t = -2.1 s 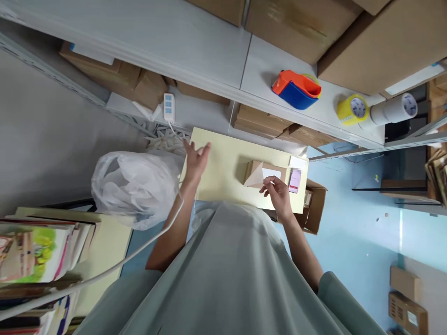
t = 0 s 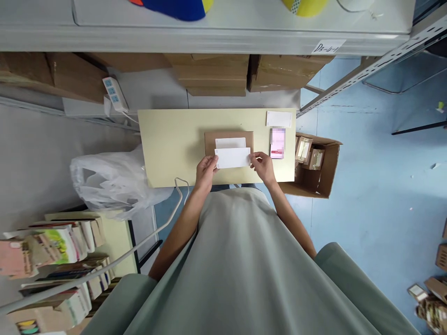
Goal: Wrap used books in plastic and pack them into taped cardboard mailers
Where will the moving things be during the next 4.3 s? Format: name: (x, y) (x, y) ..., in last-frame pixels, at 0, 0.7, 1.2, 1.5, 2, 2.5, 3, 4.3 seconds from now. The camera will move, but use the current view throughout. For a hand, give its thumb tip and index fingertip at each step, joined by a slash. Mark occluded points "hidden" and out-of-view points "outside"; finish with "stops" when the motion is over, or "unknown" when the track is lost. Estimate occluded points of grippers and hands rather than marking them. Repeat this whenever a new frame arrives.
white adhesive label: (233, 158) (230, 146) stops
left hand: (218, 155)/(215, 159) (216, 144)/(217, 147) (216, 145)/(217, 147) (216, 145)/(216, 148) (216, 145)/(216, 147) (216, 145)/(217, 147) (217, 145)/(217, 147) (219, 152)/(211, 146)
right hand: (248, 152)/(250, 159) (245, 142)/(245, 147) (245, 142)/(245, 146) (245, 147)/(245, 149) (246, 151)/(246, 151) (231, 151)/(232, 152) (225, 151)/(225, 153) (243, 135)/(246, 146)

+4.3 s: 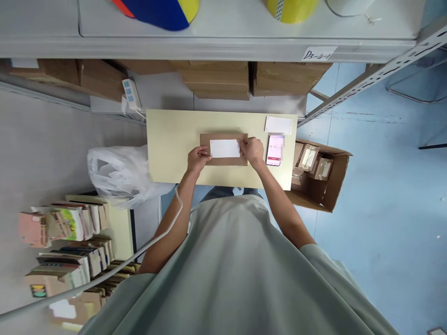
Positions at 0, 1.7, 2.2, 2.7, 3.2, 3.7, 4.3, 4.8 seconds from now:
taped brown cardboard mailer: (223, 149) (235, 196) (244, 195) (308, 213) (316, 207) (308, 195) hidden hidden
left hand: (213, 155)/(207, 148) (215, 195)/(220, 189) (229, 197)/(226, 193) unknown
right hand: (239, 140)/(241, 151) (256, 203)/(257, 198) (267, 201)/(263, 199) (330, 219)/(322, 212) (333, 214)/(327, 208) (320, 211)/(313, 208) (246, 227)/(247, 215) (138, 251)/(150, 237)

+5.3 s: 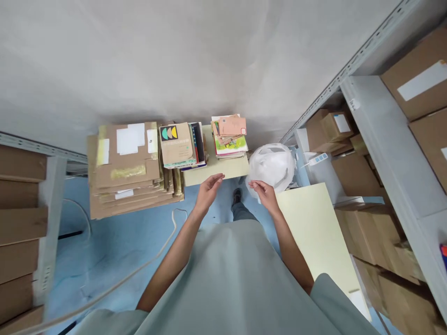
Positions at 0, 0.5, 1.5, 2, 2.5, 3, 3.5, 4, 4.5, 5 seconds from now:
tan book with green and yellow cover logo: (176, 143) (176, 143) (174, 145) (203, 163) (284, 204) (350, 274) (364, 287) (368, 286) (372, 280) (372, 275)
left hand: (223, 178)/(224, 175) (209, 146)/(207, 143) (167, 157)/(168, 155) (189, 167)/(194, 167) (270, 201)/(269, 191) (343, 269)/(333, 253) (359, 284)/(350, 265) (349, 289)/(353, 284) (363, 261)/(346, 258) (367, 273)/(350, 260)
right hand: (254, 183)/(249, 183) (243, 155)/(240, 160) (186, 151)/(190, 149) (213, 170)/(218, 172) (291, 220)/(289, 216) (351, 296)/(342, 284) (360, 306)/(350, 291) (365, 283)/(354, 273) (386, 298)/(364, 290) (383, 295)/(369, 277)

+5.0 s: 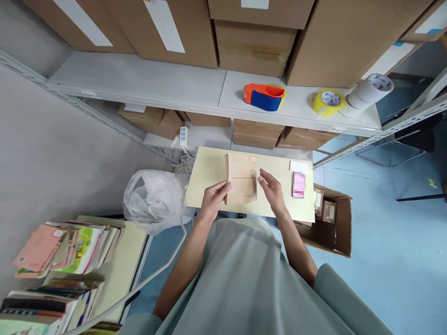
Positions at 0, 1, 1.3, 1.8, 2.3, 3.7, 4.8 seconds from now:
tan book with green and yellow cover logo: (242, 178) (239, 184) (237, 186) (226, 190) (229, 185) stops
left hand: (234, 184)/(234, 183) (221, 183)/(216, 178) (223, 189)/(219, 179) (217, 192)/(214, 184) (214, 187)/(216, 184) (218, 182)/(218, 177) (215, 189)/(216, 183)
right hand: (259, 177)/(258, 170) (254, 183)/(247, 183) (253, 183)/(246, 181) (247, 187)/(241, 184) (248, 180)/(246, 180) (243, 183)/(242, 182) (235, 188)/(235, 186)

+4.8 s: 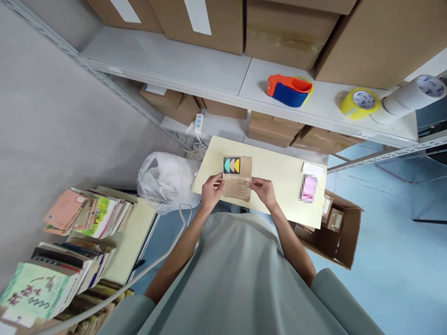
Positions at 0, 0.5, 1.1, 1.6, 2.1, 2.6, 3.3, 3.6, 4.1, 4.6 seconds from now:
tan book with green and yellow cover logo: (237, 178) (209, 182) (222, 179) (214, 153) stops
translucent plastic wrapping sleeve: hidden hidden hidden hidden hidden (152, 175) (135, 152) (150, 154) (183, 149) (249, 162)
left hand: (223, 180)/(226, 174) (216, 187)/(217, 183) (211, 179)/(213, 173) (201, 161)/(205, 152) (162, 171)/(158, 161) (151, 175)/(155, 171) (134, 152)/(136, 143) (147, 152)/(147, 152) (175, 136)/(184, 139) (233, 165)/(232, 151)
right hand: (244, 183)/(244, 180) (214, 197)/(214, 197) (224, 177)/(229, 181) (218, 160)/(225, 161) (192, 170)/(202, 172) (182, 170)/(190, 172) (138, 151)/(150, 154) (158, 137)/(173, 144) (191, 152)/(206, 141) (267, 159)/(267, 166)

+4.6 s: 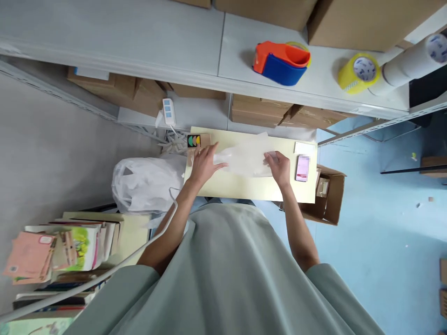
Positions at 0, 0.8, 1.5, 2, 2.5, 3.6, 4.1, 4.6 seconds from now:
translucent plastic wrapping sleeve: (244, 156) (262, 170) (256, 175) (254, 171) (247, 167) (245, 170) stops
left hand: (226, 161)/(221, 145) (230, 170)/(233, 171) (224, 168)/(221, 168) (220, 153)/(216, 158) (215, 151)/(210, 150) (238, 170)/(229, 157) (240, 175)/(237, 161) (204, 159)/(196, 152)
right hand: (266, 152)/(265, 158) (287, 169)/(293, 171) (288, 189)/(286, 186) (285, 173)/(287, 180) (279, 169)/(281, 172) (259, 174)/(268, 164) (254, 174)/(260, 165) (231, 175)/(237, 164)

